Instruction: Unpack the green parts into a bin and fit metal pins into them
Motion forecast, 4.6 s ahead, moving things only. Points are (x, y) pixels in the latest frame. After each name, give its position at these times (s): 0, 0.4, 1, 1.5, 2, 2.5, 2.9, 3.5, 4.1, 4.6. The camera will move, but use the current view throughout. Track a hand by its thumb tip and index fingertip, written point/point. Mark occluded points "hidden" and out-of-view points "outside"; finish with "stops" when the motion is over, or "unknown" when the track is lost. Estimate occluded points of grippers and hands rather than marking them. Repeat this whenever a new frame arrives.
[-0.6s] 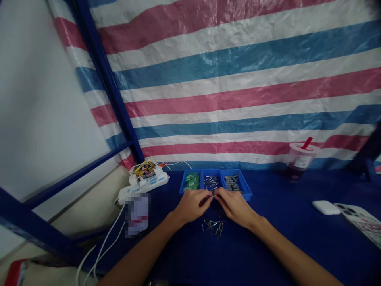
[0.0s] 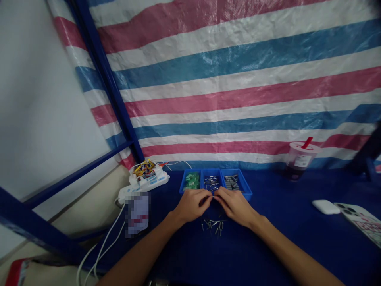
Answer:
thin metal pin: (213, 196) (213, 196) (213, 197) (214, 197) (215, 195) (215, 191) (220, 179) hidden hidden hidden
left hand: (211, 199)/(212, 200) (211, 199)/(212, 200) (211, 199)/(211, 201) (210, 199)/(211, 201) (210, 198)/(211, 200) (209, 196)/(210, 198) (211, 202)/(212, 204) (217, 213)/(216, 210) (218, 218)/(217, 213) (218, 213)/(215, 209)
right hand: (216, 198)/(215, 201) (216, 198)/(215, 201) (216, 198)/(215, 201) (218, 197)/(216, 201) (221, 194)/(216, 197) (225, 189)/(220, 190) (228, 184)/(225, 183) (217, 199)/(217, 203) (216, 199)/(219, 205) (218, 200)/(219, 205)

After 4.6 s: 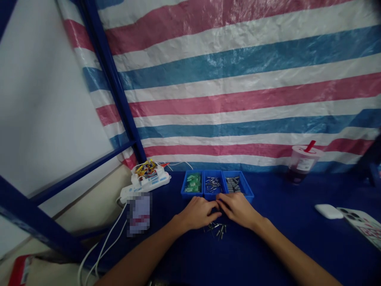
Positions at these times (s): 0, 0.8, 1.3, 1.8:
left hand: (220, 215)/(216, 210) (221, 219)/(219, 215) (218, 211)/(217, 211) (212, 198)/(212, 198)

